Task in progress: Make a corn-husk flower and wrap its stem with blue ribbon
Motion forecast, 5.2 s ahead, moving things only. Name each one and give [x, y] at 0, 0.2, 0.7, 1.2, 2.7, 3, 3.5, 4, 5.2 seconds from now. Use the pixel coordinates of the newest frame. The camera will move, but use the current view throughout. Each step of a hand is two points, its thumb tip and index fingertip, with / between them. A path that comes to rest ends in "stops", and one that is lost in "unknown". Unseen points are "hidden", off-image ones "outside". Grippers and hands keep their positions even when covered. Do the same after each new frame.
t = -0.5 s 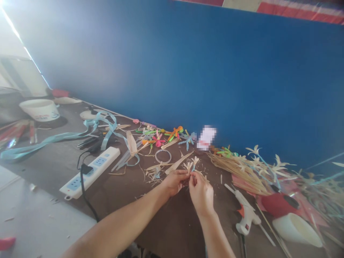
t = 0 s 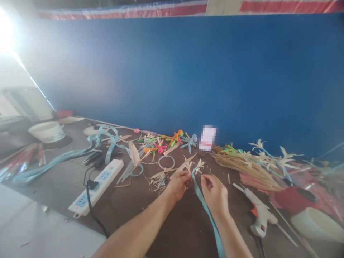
light blue ribbon strip: [209, 214] [210, 217] [209, 221] [209, 221] [208, 222] stops

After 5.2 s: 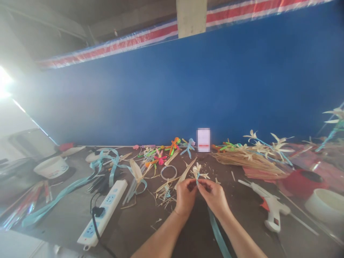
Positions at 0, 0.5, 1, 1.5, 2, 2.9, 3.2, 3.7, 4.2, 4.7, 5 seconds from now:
corn-husk flower sprig on a thin stem: [197, 173] [197, 174] [209, 183] [194, 203] [198, 179] [203, 183] [203, 178] [200, 175] stops
light blue ribbon strip: [216, 228] [207, 222] [182, 171] [188, 161] [187, 176] [187, 176] [186, 174] stops
left hand: [198, 186]/[200, 181] [193, 183]/[196, 180] [204, 188]/[205, 187] [192, 203]/[195, 202] [196, 187]/[198, 187] [201, 193]/[202, 191] [201, 188]/[199, 186] [199, 185]/[197, 180] [197, 180]/[196, 178] [199, 184]/[198, 178] [200, 185]/[199, 179]
right hand: [199, 184]/[197, 181] [195, 189]/[190, 188] [177, 150]/[178, 152] [194, 153]/[193, 154] [202, 180]/[197, 174] [205, 187]/[203, 183] [204, 184]/[203, 183] [203, 180]/[202, 182] [201, 181]/[200, 183] [201, 180]/[202, 184] [202, 181]/[203, 185]

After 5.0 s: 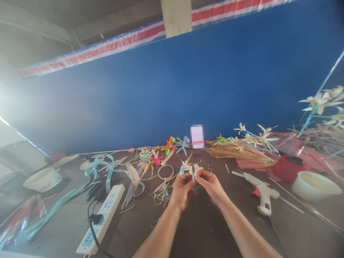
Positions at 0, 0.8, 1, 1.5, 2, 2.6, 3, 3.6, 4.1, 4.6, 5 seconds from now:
light blue ribbon strip: [183, 171] [193, 173] [193, 174] [195, 174] [193, 169] [194, 170] [195, 171] [194, 175] [192, 175] [192, 179] [197, 197]

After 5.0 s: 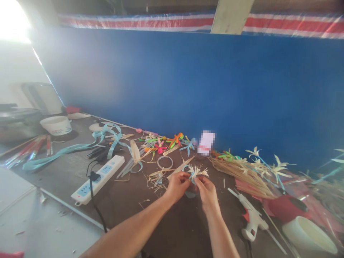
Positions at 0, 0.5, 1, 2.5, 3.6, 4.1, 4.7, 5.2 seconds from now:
light blue ribbon strip: [190, 194] [192, 201] [192, 203] [190, 202] stops

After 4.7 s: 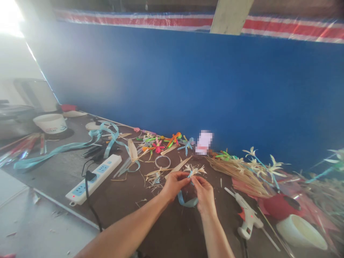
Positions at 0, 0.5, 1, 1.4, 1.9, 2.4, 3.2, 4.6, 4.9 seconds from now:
left hand: [191, 179]/[191, 176] [190, 179]/[192, 177] [186, 177]/[187, 179] [186, 179]/[186, 181] [188, 180]/[191, 181] [187, 174]/[188, 180] [184, 172]/[186, 174] [192, 179]/[192, 184] [191, 178]/[193, 184]

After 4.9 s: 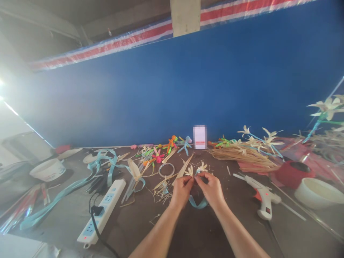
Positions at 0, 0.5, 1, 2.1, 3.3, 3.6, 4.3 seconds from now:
corn-husk flower sprig on a thin stem: [196, 172] [195, 172] [193, 172] hidden [191, 178] [192, 173] [190, 169]
light blue ribbon strip: [196, 206] [195, 205] [195, 206] [172, 184] [172, 169] [175, 168] [183, 172]
right hand: [197, 177]/[196, 178] [197, 177]/[196, 179] [197, 178]/[194, 177] [163, 165]/[160, 155] [192, 179]/[192, 180] [194, 175]/[193, 179] [192, 175]/[191, 175]

